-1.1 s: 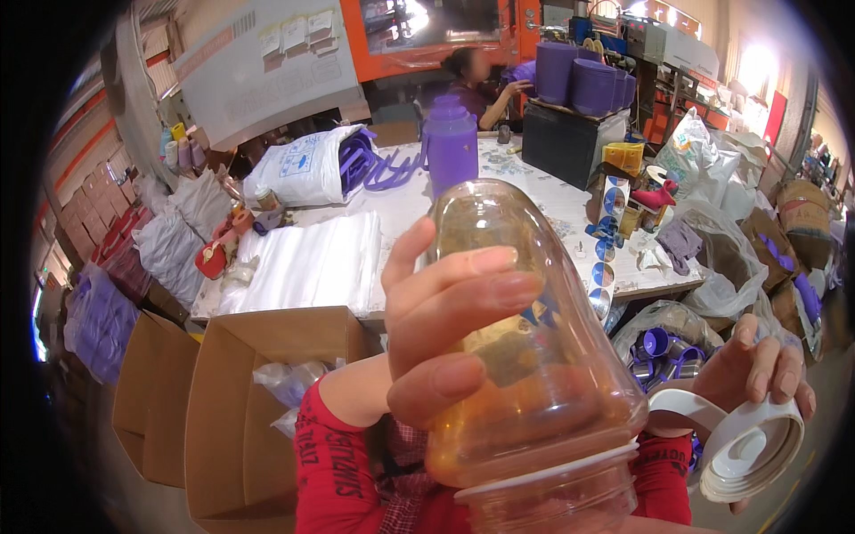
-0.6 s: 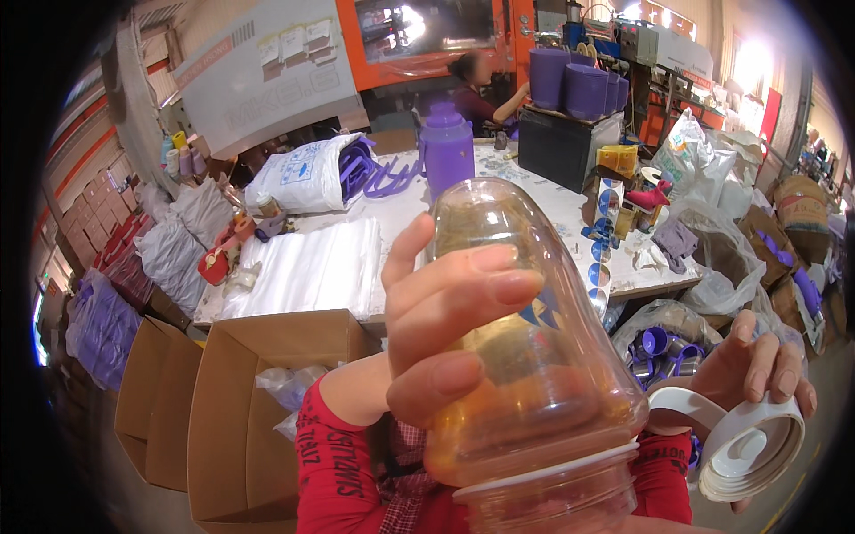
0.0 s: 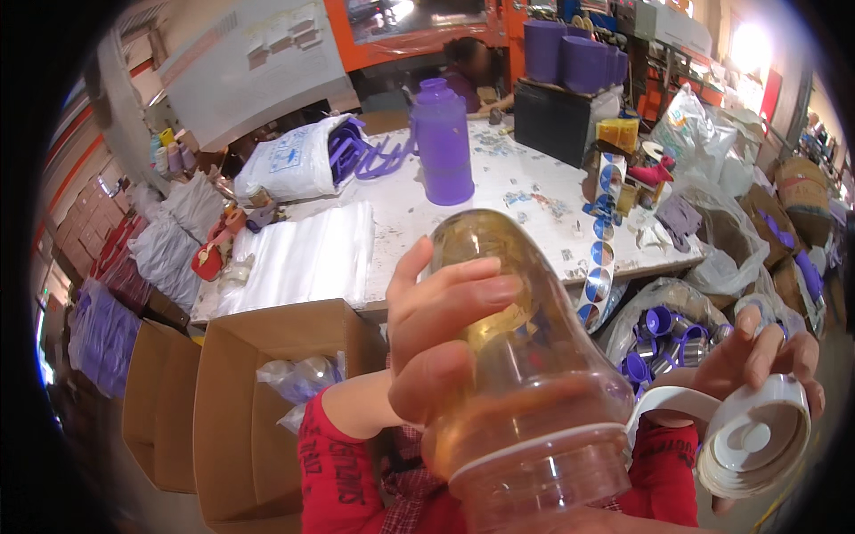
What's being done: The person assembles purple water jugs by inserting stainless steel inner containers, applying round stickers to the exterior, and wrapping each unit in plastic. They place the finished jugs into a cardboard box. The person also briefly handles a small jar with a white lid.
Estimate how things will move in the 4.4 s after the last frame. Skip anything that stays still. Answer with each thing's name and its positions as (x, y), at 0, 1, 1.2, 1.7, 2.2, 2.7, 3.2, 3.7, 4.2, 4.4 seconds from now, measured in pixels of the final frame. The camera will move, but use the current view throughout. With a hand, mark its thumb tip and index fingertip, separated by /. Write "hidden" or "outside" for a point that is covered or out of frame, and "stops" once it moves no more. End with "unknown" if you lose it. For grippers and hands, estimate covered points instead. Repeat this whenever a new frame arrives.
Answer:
clear jar of tea: (521, 374) (542, 369) (552, 364) (598, 314) (591, 320) (656, 237) (652, 214) stops
white jar lid with strap: (755, 437) (584, 343) (594, 336) (638, 264) (630, 264) (667, 206) (667, 184) hidden hidden hidden
purple water jug: (442, 144) (442, 144) (442, 144) (442, 144) (442, 144) (442, 144) (449, 147) (435, 156) (441, 337) (456, 365)
round blue and silver sticker: hidden (586, 317) (586, 317) (586, 317) (586, 317) (586, 317) (586, 317) (584, 316) (578, 342) (578, 343)
left hand: (570, 363)/(480, 314) (561, 388)/(573, 338) (569, 379)/(581, 329) (616, 321)/(613, 274) (613, 317)/(616, 282) (522, 179)/(522, 159) (459, 108)/(450, 87) (399, 104)/(384, 97) (403, 221)/(413, 221) (433, 261)/(439, 262)
right hand: (742, 474)/(809, 415) (587, 379)/(580, 326) (595, 370)/(582, 317) (634, 296)/(625, 243) (624, 284)/(618, 249) (656, 218)/(666, 199) (672, 210)/(682, 192) (590, 327)/(595, 323) (581, 347)/(587, 334) (581, 345)/(584, 333)

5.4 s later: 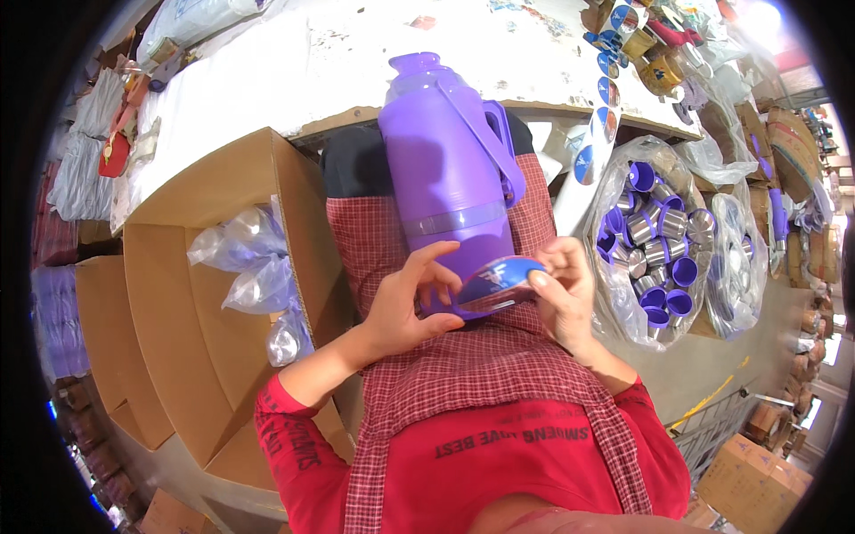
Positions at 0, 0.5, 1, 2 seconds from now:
purple water jug: (448, 180) (446, 187) (449, 189) (422, 200)
round blue and silver sticker: (500, 283) (451, 270) (446, 263) (423, 280)
left hand: (465, 313)/(454, 241) (431, 277)/(407, 239) (432, 269)/(408, 235) (400, 53)/(404, 62)
right hand: (534, 276)/(551, 247) (487, 260)/(501, 240) (487, 254)/(501, 233) (598, 261)/(606, 246)

